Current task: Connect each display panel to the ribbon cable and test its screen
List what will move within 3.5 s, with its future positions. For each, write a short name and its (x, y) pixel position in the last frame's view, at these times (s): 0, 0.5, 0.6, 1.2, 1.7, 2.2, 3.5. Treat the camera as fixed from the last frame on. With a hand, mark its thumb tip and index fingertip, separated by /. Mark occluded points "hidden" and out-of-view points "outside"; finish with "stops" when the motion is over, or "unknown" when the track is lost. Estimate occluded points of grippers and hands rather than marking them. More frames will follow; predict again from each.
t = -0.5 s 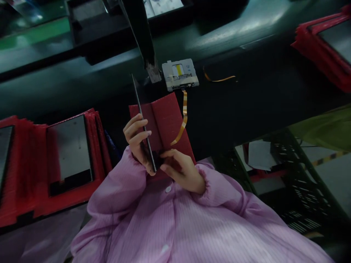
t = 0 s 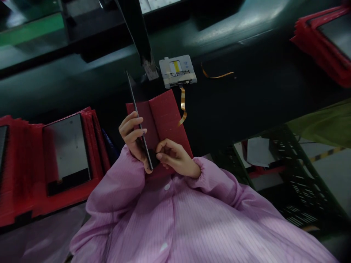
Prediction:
display panel: (141, 122) (140, 122) (140, 122) (141, 120) (140, 120) (136, 135) (162, 139)
long orange ribbon cable: (184, 115) (185, 113) (186, 113) (188, 112) (192, 117) (195, 121) (195, 121)
right hand: (156, 156)/(157, 154) (155, 156)/(159, 155) (155, 156)/(159, 154) (156, 153)/(159, 149) (177, 121)/(171, 125) (208, 137)/(210, 127) (187, 155)/(181, 141)

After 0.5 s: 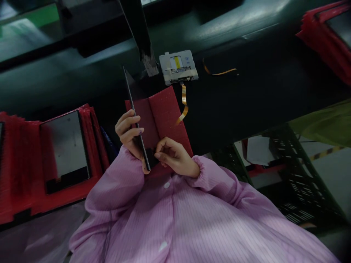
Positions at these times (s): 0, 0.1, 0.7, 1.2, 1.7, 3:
display panel: (139, 120) (139, 120) (140, 118) (140, 118) (135, 133) (162, 137)
long orange ribbon cable: (185, 111) (186, 111) (189, 109) (193, 115) (197, 120) (197, 120)
left hand: (141, 138)/(139, 131) (142, 144)/(139, 132) (145, 140)/(140, 133) (143, 114)/(140, 128) (117, 145)/(114, 129) (146, 139)/(141, 127)
right hand: (154, 155)/(158, 153) (154, 155)/(158, 153) (155, 152)/(159, 147) (177, 119)/(171, 123) (209, 136)/(211, 125) (187, 153)/(181, 139)

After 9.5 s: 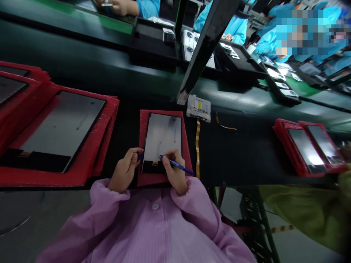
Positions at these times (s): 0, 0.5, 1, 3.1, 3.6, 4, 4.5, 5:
blue pen: (177, 165) (175, 165) (187, 184) (133, 130) stops
left hand: (139, 153)/(143, 151) (139, 154)/(143, 153) (161, 187)/(167, 194) (154, 168)/(150, 147) (155, 168)/(152, 148) stops
right hand: (164, 156)/(164, 158) (164, 155)/(169, 164) (176, 175)/(178, 187) unknown

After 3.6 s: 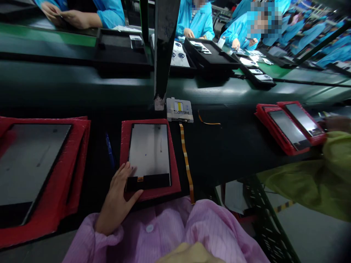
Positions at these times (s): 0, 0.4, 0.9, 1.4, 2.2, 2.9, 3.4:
long orange ribbon cable: (186, 161) (186, 161) (186, 161) (179, 159) (154, 152) stops
left hand: (140, 186)/(132, 165) (141, 187)/(133, 166) (141, 187)/(134, 166) (142, 187)/(134, 167) (141, 188)/(142, 178) (143, 186)/(138, 175) (143, 187)/(138, 174)

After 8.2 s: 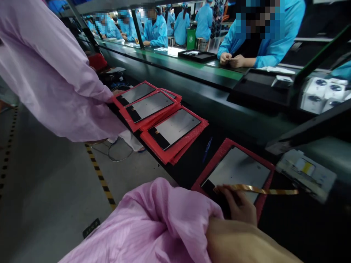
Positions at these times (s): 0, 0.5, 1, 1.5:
right hand: (224, 189)/(223, 186) (232, 187)/(229, 186) (233, 190)/(229, 186) (234, 193)/(229, 190)

